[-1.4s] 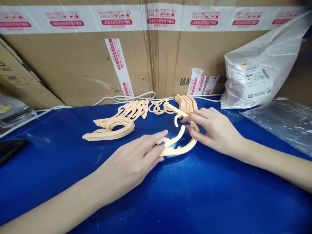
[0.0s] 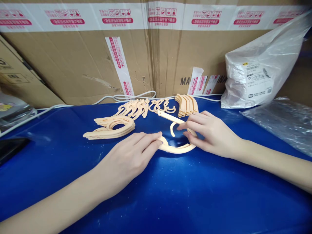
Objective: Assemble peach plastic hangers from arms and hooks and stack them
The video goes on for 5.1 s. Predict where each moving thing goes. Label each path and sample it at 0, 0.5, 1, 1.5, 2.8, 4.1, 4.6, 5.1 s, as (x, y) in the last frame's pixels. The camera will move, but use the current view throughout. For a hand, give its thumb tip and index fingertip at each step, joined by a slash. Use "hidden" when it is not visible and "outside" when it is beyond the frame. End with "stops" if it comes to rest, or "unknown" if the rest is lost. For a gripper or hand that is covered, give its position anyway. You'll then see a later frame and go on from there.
peach folding plastic hanger: (179, 135) (177, 142) (174, 149) (169, 149) (147, 137) (152, 140) stops
small curved peach hanger extension: (171, 147) (168, 149) (166, 153) (151, 146) (180, 130) (190, 137) (195, 143) (187, 130)
left hand: (149, 148)/(161, 143) (153, 149)/(161, 145) (153, 146)/(164, 143) (159, 145)/(160, 125) (149, 129)/(153, 121) (155, 132)/(158, 131) (151, 129)/(154, 127) (151, 133)/(156, 127)
right hand: (187, 133)/(179, 132) (186, 142)/(177, 140) (184, 157)/(175, 148) (188, 185)/(171, 148) (190, 132)/(179, 115) (188, 117)/(183, 118) (183, 138)/(179, 145) (185, 133)/(180, 137)

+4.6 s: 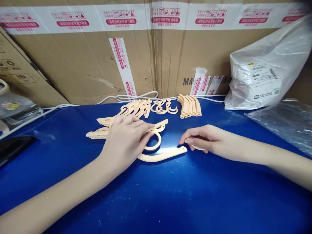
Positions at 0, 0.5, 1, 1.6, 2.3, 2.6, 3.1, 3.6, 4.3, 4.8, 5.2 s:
peach folding plastic hanger: (152, 142) (152, 143) (154, 141) (154, 136) (155, 139) (155, 139) (155, 139) (155, 141) (155, 142) (152, 148) (151, 152)
small curved peach hanger extension: (197, 147) (189, 133) (190, 131) (187, 137) (188, 140) (186, 142) (185, 143) (185, 146) (187, 151) (173, 142) (167, 151)
left hand: (152, 131)/(156, 129) (152, 134)/(157, 129) (172, 158)/(169, 158) (167, 148)/(166, 148) (167, 151)/(170, 147) (167, 151)/(173, 144) (167, 151)/(172, 145) (167, 153)/(172, 147) (167, 155)/(166, 156) (154, 143)/(159, 138) (153, 142)/(155, 135)
right hand: (185, 141)/(181, 148) (187, 136)/(181, 139) (192, 136)/(183, 137) (183, 141)/(189, 148) (179, 144)/(189, 149) (181, 147)/(189, 148) (182, 147)/(189, 145) (181, 149)/(189, 145) (181, 157)/(187, 151) (186, 162)/(178, 163) (181, 176)/(181, 169)

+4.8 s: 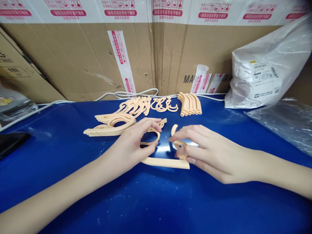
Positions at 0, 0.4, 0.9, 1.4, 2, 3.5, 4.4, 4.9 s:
peach folding plastic hanger: (154, 146) (154, 149) (158, 155) (156, 152) (157, 147) (173, 149) (170, 138) (169, 140)
small curved peach hanger extension: (176, 139) (170, 148) (167, 168) (176, 163) (171, 152) (166, 154) (157, 142) (155, 146)
left hand: (156, 140)/(161, 135) (154, 139)/(157, 132) (159, 142)/(158, 132) (160, 145)/(159, 133) (161, 150)/(163, 132) (166, 162)/(172, 133) (166, 155)/(166, 124) (165, 164)/(163, 126)
right hand: (191, 159)/(182, 161) (186, 175)/(186, 168) (186, 195)/(183, 184) (185, 175)/(174, 166) (179, 158)/(169, 157) (183, 137)/(179, 127) (184, 135)/(189, 142) (183, 144)/(183, 143)

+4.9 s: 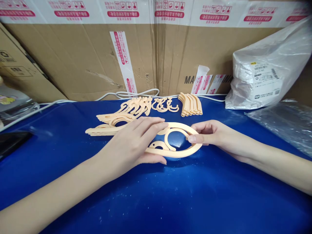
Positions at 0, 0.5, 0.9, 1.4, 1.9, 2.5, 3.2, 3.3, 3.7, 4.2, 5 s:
peach folding plastic hanger: (172, 140) (172, 142) (113, 109) (116, 117) (118, 117) (118, 118) (115, 119) stops
small curved peach hanger extension: (159, 145) (158, 148) (98, 115) hidden hidden hidden hidden hidden hidden hidden hidden
left hand: (168, 162)/(166, 126) (163, 152)/(172, 124) (112, 119)/(117, 93) (115, 125)/(120, 109) (118, 125)/(121, 108) (117, 126)/(122, 109) (100, 129)/(106, 104) (100, 129)/(106, 105) (107, 128)/(107, 104) (136, 125)/(132, 94) (171, 139)/(169, 133)
right hand: (186, 144)/(186, 142) (201, 110)/(187, 137) (187, 140)/(181, 138) (188, 147)/(179, 139) (190, 147)/(180, 139) (189, 146)/(180, 139) (189, 147)/(179, 139) (189, 147)/(179, 139) (189, 147)/(180, 139) (192, 147)/(182, 138) (194, 95)/(203, 93)

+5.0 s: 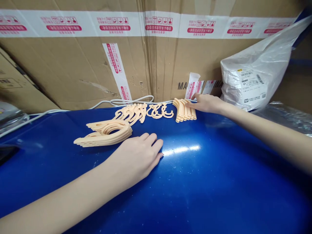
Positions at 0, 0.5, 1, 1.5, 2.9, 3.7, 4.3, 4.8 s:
pair of long peach hanger arms: (191, 108) (192, 109) (190, 110) (172, 153) (174, 173) (178, 172) stops
peach plastic hanger hook: (167, 112) (167, 112) (167, 112) (167, 112) (159, 114) (147, 149) (148, 150) (150, 149)
left hand: (161, 152)/(160, 145) (160, 152)/(159, 145) (159, 145)/(159, 125) (158, 155)/(157, 155) (150, 178)/(144, 175) (114, 106)/(104, 110) (129, 114)/(117, 115) (130, 111)/(123, 113)
right hand: (185, 104)/(193, 102) (185, 105)/(192, 100) (185, 110)/(184, 112) (174, 158)/(177, 155) (156, 114)/(156, 116) (158, 159)/(156, 162) (160, 158)/(158, 161) (162, 157)/(162, 160)

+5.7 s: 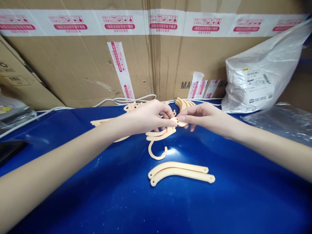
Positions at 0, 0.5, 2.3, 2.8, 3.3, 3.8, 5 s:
peach plastic hanger hook: (156, 150) (156, 150) (156, 156) (155, 153) (159, 148) (159, 159) (165, 121)
pair of small curved peach hanger extensions: (167, 129) (181, 128) (180, 135) (182, 135) (179, 136) hidden (175, 137)
left hand: (180, 125)/(175, 126) (171, 130)/(170, 128) (150, 158)/(151, 161) (153, 163)/(149, 166) (149, 153)/(149, 159) (148, 168)/(157, 161) (164, 181)/(157, 180)
right hand: (178, 120)/(176, 125) (193, 126)/(189, 124) (197, 134)/(190, 131) (200, 135)/(192, 135) (190, 135)/(184, 134) (159, 153)/(159, 159) (169, 120)/(164, 126)

